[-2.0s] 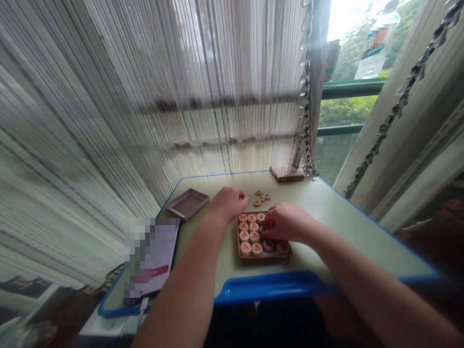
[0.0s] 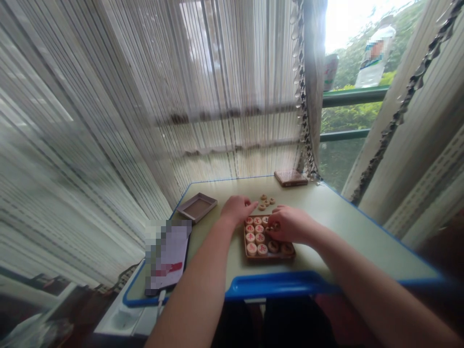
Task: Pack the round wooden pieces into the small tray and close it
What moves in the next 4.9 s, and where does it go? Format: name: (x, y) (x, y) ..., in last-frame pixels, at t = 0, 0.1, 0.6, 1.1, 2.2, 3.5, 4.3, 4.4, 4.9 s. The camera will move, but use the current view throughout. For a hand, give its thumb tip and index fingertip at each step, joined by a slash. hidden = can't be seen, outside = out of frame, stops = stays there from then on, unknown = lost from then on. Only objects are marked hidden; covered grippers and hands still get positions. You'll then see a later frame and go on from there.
round wooden chess piece: (266, 204) (266, 204) (266, 204) (266, 204) (266, 204) (279, 205) (270, 242) stops
round wooden chess piece: (271, 201) (271, 201) (273, 202) (280, 206) (269, 223) hidden hidden hidden hidden
left hand: (259, 204)/(250, 210) (259, 203)/(250, 211) (256, 204)/(252, 207) (250, 202)/(250, 205) (249, 202)/(248, 206) (245, 206)/(247, 206) stops
right hand: (271, 232)/(273, 231) (272, 232)/(274, 232) (275, 203)/(271, 198) (280, 206)/(278, 205) (269, 233)/(266, 227) (279, 212)/(277, 205) (269, 246)/(269, 244) (269, 246)/(270, 245) (269, 242)/(269, 241)

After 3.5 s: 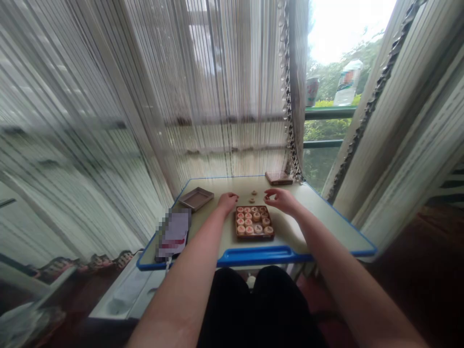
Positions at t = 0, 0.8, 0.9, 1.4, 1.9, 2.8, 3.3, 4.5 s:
round wooden chess piece: (252, 201) (252, 201) (252, 201) (252, 201) (252, 201) (252, 201) (257, 198) (261, 218)
round wooden chess piece: (266, 197) (256, 224) (256, 225) (257, 224) (258, 224) hidden hidden hidden
left hand: (238, 199)/(240, 199) (236, 200)/(240, 199) (237, 200)/(240, 199) (237, 200)/(241, 200) (238, 200)/(242, 200) (234, 197)/(237, 199) (236, 196)/(239, 198) (233, 210)/(229, 201)
right hand: (265, 202)/(264, 198) (255, 227)/(256, 226) (256, 227)/(257, 227) (255, 224)/(255, 224) (259, 223)/(258, 228) (257, 197)/(252, 196) (257, 201)/(255, 201) (258, 223)/(258, 218)

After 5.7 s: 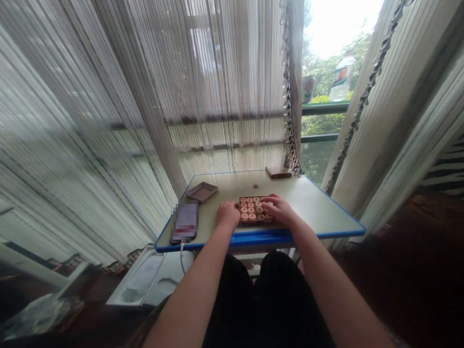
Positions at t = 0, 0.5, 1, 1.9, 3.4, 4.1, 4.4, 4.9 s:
round wooden chess piece: (255, 186) (255, 186) (255, 186) (255, 186) (265, 204) (264, 218) stops
left hand: (234, 209)/(238, 207) (234, 210)/(238, 207) (236, 208)/(239, 207) (230, 195)/(235, 195) (236, 188)/(240, 187) (241, 198)/(241, 200) stops
right hand: (261, 205)/(258, 203) (263, 207)/(260, 206) (262, 210)/(260, 209) (267, 197)/(263, 194) (262, 207)/(259, 201) (262, 217)/(259, 217) (265, 215)/(261, 214) (267, 213)/(264, 216)

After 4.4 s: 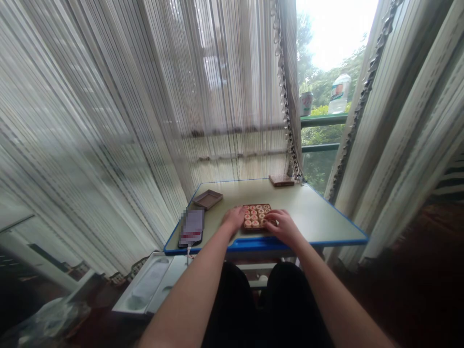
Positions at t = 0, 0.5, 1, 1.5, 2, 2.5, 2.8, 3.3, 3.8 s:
small brown square tray: (257, 217) (257, 217) (258, 217) (259, 217) (262, 216) (263, 206) stops
round wooden chess piece: (268, 223) (270, 223) hidden hidden hidden hidden (277, 208) stops
left hand: (245, 207)/(244, 208) (245, 204)/(244, 209) (248, 207)/(244, 209) (250, 208)/(247, 216) (255, 211)/(250, 217) unknown
right hand: (268, 222)/(264, 220) (271, 220)/(267, 223) (271, 216)/(268, 210) (273, 214)/(270, 214) (276, 211)/(271, 210) (273, 199)/(272, 202) (279, 193)/(279, 198) (280, 187)/(281, 179) (280, 187)/(283, 180)

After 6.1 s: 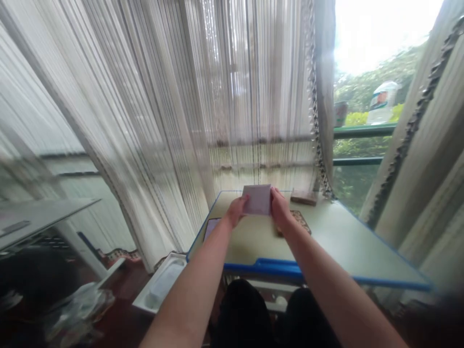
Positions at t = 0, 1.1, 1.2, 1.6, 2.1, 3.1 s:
pale square tray lid: (257, 199) (290, 208) (289, 204) (292, 216) stops
left hand: (250, 194)/(254, 199) (281, 205)/(280, 211) (279, 204)/(278, 211) (284, 214)/(279, 222) (283, 214)/(280, 217) (280, 216)/(277, 210)
right hand: (271, 187)/(267, 192) (303, 206)/(298, 204) (303, 206)/(297, 201) (305, 214)/(299, 207) (302, 216)/(301, 207) (297, 222)/(299, 208)

